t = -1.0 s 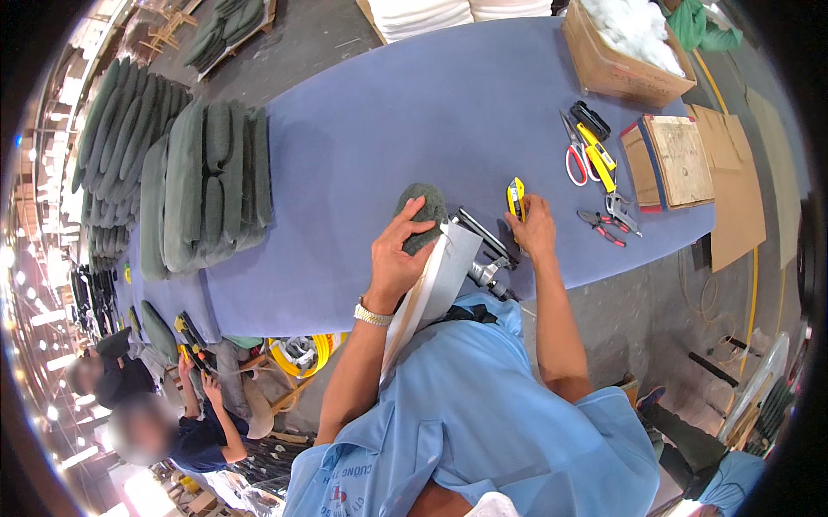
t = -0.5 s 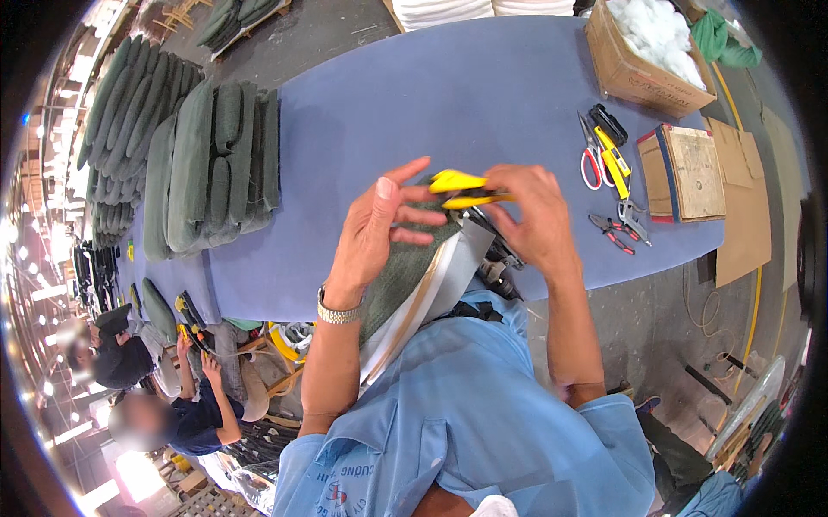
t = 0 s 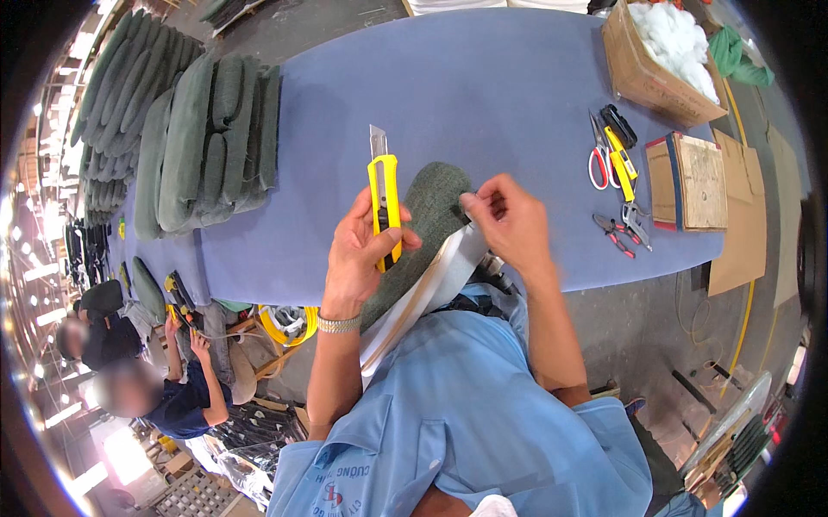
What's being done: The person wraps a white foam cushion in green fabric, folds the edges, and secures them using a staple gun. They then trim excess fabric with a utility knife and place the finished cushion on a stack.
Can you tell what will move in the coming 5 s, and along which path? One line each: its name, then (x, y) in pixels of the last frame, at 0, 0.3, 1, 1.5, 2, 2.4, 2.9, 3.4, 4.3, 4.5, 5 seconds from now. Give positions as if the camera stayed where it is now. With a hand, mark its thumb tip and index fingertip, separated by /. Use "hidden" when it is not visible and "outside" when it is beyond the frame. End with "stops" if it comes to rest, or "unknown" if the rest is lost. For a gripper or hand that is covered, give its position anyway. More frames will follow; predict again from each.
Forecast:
yellow utility knife: (384, 207) (415, 214) (440, 214) (419, 214) (397, 178) (394, 184) (424, 222) (425, 223) (425, 227) (423, 228) (455, 230)
green fabric cushion with white backing: (417, 258) (432, 262) (434, 248) (429, 256) (413, 260) (421, 258) (432, 257) (429, 260) (428, 265) (427, 262) (416, 242)
left hand: (403, 225)/(389, 178) (434, 236)/(416, 194) (445, 230)/(420, 185) (440, 231)/(421, 187) (417, 188)/(396, 149) (410, 187)/(387, 150) (430, 236)/(415, 199) (424, 241)/(416, 196) (422, 243)/(417, 203) (421, 245)/(415, 205) (454, 253)/(451, 203)
right hand: (470, 197)/(481, 197) (455, 205)/(462, 216) (464, 213)/(472, 194) (476, 220)/(482, 191) (453, 203)/(453, 195) (456, 202)/(459, 201) (454, 203)/(456, 202) (453, 200)/(454, 199) (451, 196)/(453, 196) (458, 194)/(457, 193) (485, 214)/(475, 207)

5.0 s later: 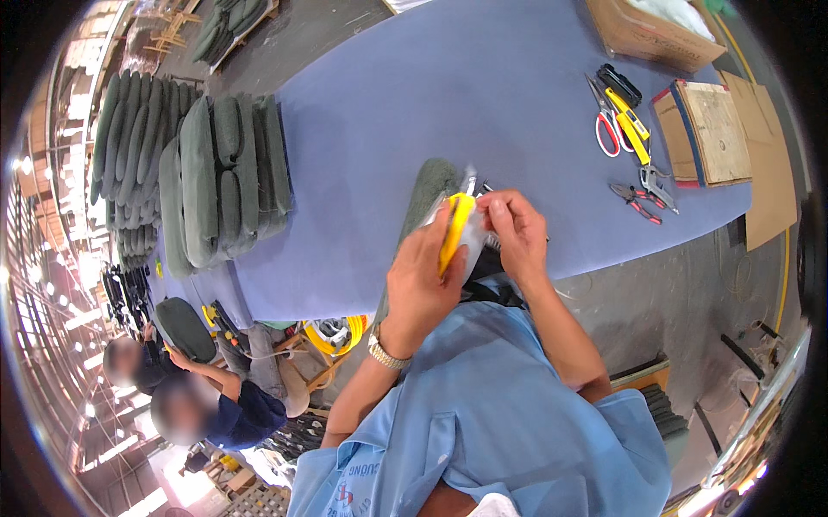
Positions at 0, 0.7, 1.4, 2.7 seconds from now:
yellow utility knife: (455, 229) (469, 260) (458, 244) (454, 238)
green fabric cushion with white backing: (422, 246) (425, 266) stops
left hand: (460, 251)/(445, 203) (433, 191)/(431, 184) (422, 185)/(421, 177) (420, 184)/(419, 173)
right hand: (488, 206)/(478, 201) (447, 231)/(456, 233) (443, 211)/(448, 217) (438, 202)/(443, 210)

